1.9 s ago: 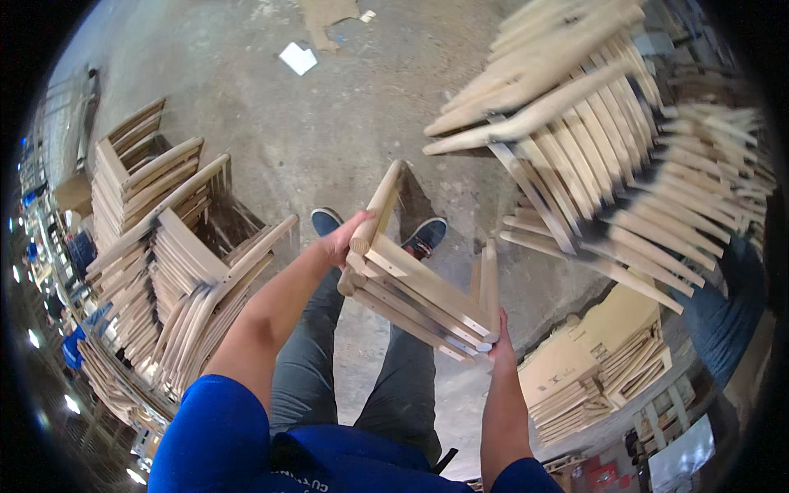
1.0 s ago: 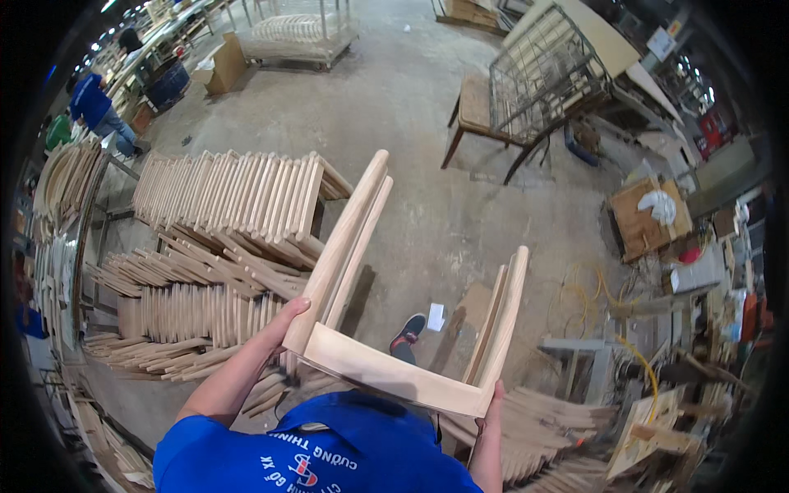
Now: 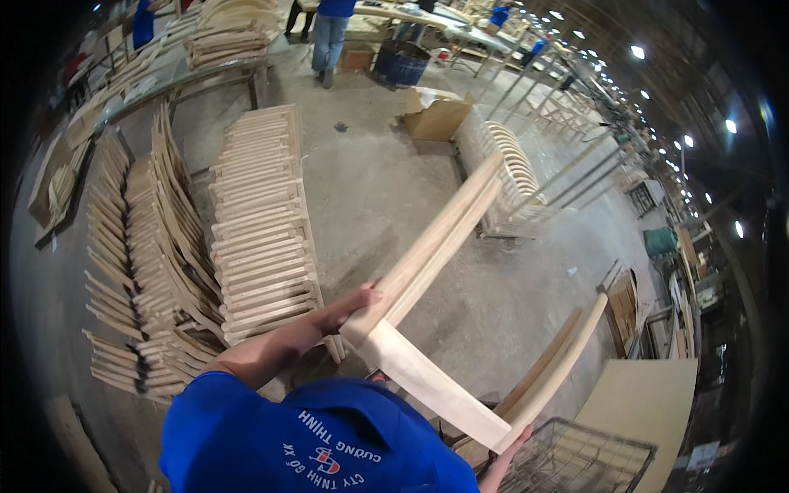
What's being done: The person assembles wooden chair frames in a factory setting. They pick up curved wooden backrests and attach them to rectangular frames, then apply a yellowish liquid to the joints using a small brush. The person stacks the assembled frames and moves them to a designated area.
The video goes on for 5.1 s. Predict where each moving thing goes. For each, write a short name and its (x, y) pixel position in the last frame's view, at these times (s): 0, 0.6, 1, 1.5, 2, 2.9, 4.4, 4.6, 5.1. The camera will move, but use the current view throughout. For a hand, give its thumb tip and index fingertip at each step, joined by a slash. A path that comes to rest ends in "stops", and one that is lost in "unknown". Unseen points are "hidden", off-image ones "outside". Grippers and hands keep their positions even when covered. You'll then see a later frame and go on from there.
bundle of U-shaped wooden chair frames: (434, 387) (406, 215) (379, 137) (320, 74) (239, 33) (227, 45) (227, 31) stops
left hand: (375, 296)/(388, 286) (324, 155)/(327, 167) (320, 80)/(318, 94) (268, 38)/(265, 50) (197, 8)/(202, 15) (218, 27)/(209, 24) (342, 344)/(339, 341) (300, 357)/(298, 355) (211, 342)/(214, 349)
right hand: (531, 426)/(519, 411) (492, 182)/(472, 187) (448, 109)/(434, 118) (369, 45)/(361, 52) (291, 6)/(283, 16) (279, 29)/(279, 27) (360, 211)/(362, 215) (340, 233)/(342, 234) (340, 304)/(347, 312)

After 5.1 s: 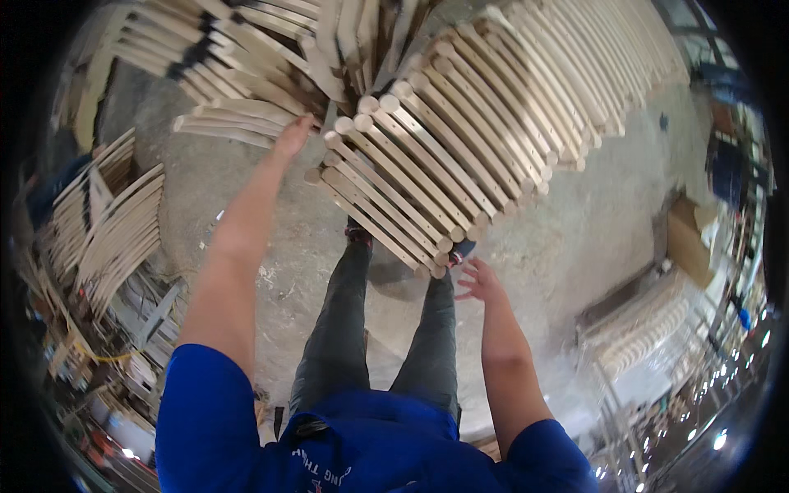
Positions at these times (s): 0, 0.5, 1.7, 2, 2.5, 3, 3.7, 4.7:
bundle of U-shaped wooden chair frames: (380, 216) (370, 225) (506, 410) (613, 389) hidden hidden hidden hidden
left hand: (312, 115)/(311, 116) (336, 141)/(334, 163) (540, 357)/(512, 349) (681, 331)/(644, 304) unknown
right hand: (473, 256)/(466, 258) (447, 250)/(425, 251) (554, 429)/(543, 412) (626, 416)/(629, 392) (760, 299)/(758, 268) unknown

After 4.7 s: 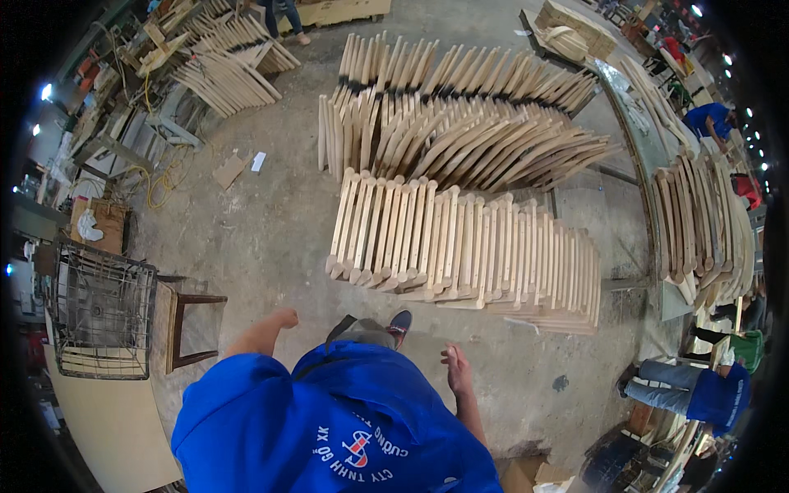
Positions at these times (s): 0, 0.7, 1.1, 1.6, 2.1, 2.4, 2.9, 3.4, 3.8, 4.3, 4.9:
bundle of U-shaped wooden chair frames: (355, 228) (355, 228) (341, 228) (320, 221) (276, 261) (267, 354) (398, 422) (614, 368) (735, 263) (737, 217) (731, 220)
left hand: (301, 319)/(299, 317) (341, 214)/(347, 215) (370, 167)/(368, 169) (359, 183)/(344, 185) (313, 212)/(286, 217) (304, 297)/(290, 299) (446, 354)/(460, 333) (655, 276)/(649, 248) (749, 188)/(732, 178) (737, 192)/(733, 172) (624, 258)/(635, 249)
right hand: (450, 349)/(446, 344) (357, 397)/(352, 396) (355, 294)/(340, 295) (339, 280)/(331, 267) (309, 324)/(297, 310) (291, 428)/(287, 413) outside (615, 470)/(619, 445) (746, 348)/(742, 330) (755, 263)/(751, 258) (644, 363)/(643, 367)

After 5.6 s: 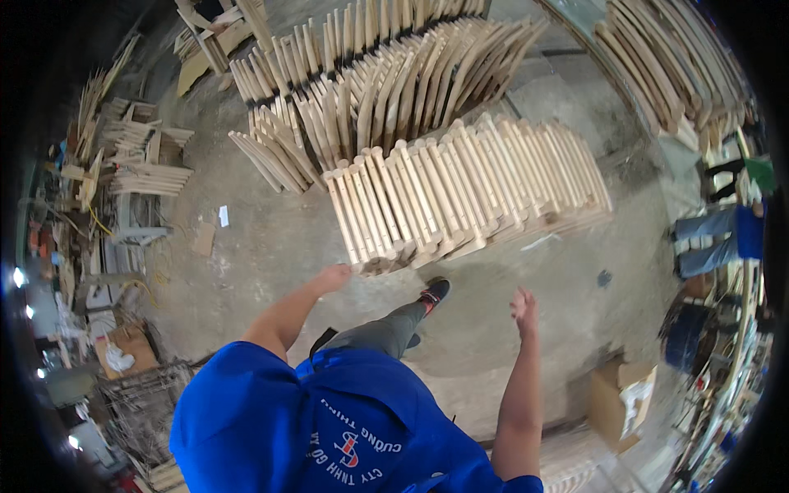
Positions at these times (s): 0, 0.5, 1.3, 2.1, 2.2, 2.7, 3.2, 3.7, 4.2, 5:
bundle of U-shaped wooden chair frames: (355, 216) (355, 216) (347, 223) (315, 245) (312, 245) (295, 341) (394, 403) (642, 321) hidden hidden
left hand: (348, 273)/(350, 273) (319, 199)/(320, 200) (341, 164)/(341, 177) (319, 189)/(312, 192) (318, 190)/(312, 191) (298, 265)/(285, 280) (409, 323)/(406, 316) (621, 191)/(618, 140) unknown
right hand: (515, 293)/(513, 288) (394, 341)/(384, 344) (388, 266)/(362, 274) (365, 278)/(347, 277) (364, 279)/(346, 278) (361, 382)/(342, 375) (442, 485)/(438, 470) (663, 423)/(661, 380) unknown

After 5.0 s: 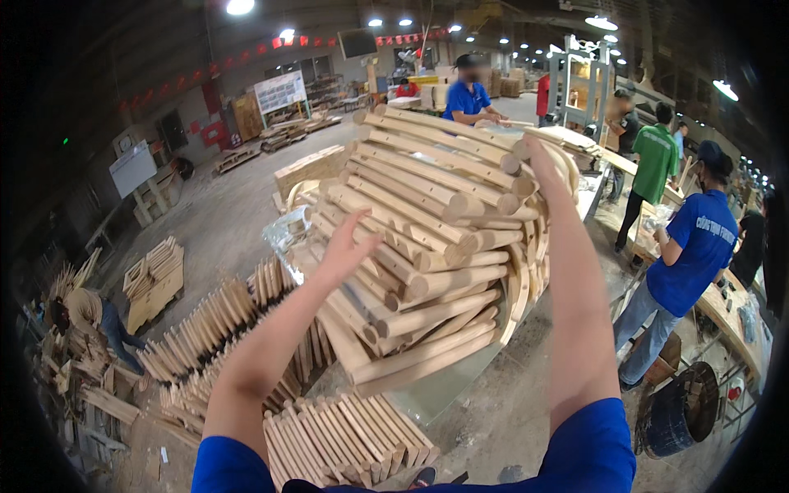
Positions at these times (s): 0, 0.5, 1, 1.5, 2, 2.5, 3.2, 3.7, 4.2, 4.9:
bundle of U-shaped wooden chair frames: (438, 154) (357, 195) (357, 195) hidden hidden hidden hidden hidden hidden hidden
left hand: (361, 244)/(347, 219) outside unknown
right hand: (503, 145)/(497, 147) (437, 472)/(442, 465) outside outside outside outside (96, 415)/(101, 416) (106, 425)/(110, 427) (101, 405)/(105, 407) (91, 392)/(94, 393)

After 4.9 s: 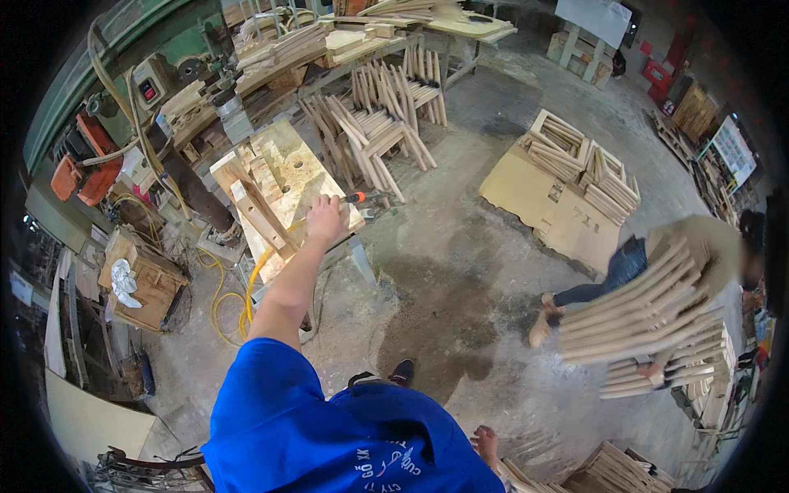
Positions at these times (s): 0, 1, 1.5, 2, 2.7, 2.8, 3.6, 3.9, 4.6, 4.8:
left hand: (344, 210)/(335, 199) (502, 292)/(500, 277) (565, 289)/(560, 282) (665, 287)/(662, 287) (676, 268)/(671, 266) (678, 267)/(674, 265) (707, 312)/(704, 312) (717, 346)/(714, 347) (709, 392)/(705, 394) (712, 398)/(710, 399)
right hand: (478, 430)/(477, 427) (548, 415)/(546, 415) (572, 430)/(568, 434) (628, 370)/(625, 373) (680, 337)/(676, 341) (679, 339)/(675, 344) (692, 380)/(688, 384) (690, 386)/(686, 389) (652, 445)/(644, 447) (646, 454)/(636, 454)

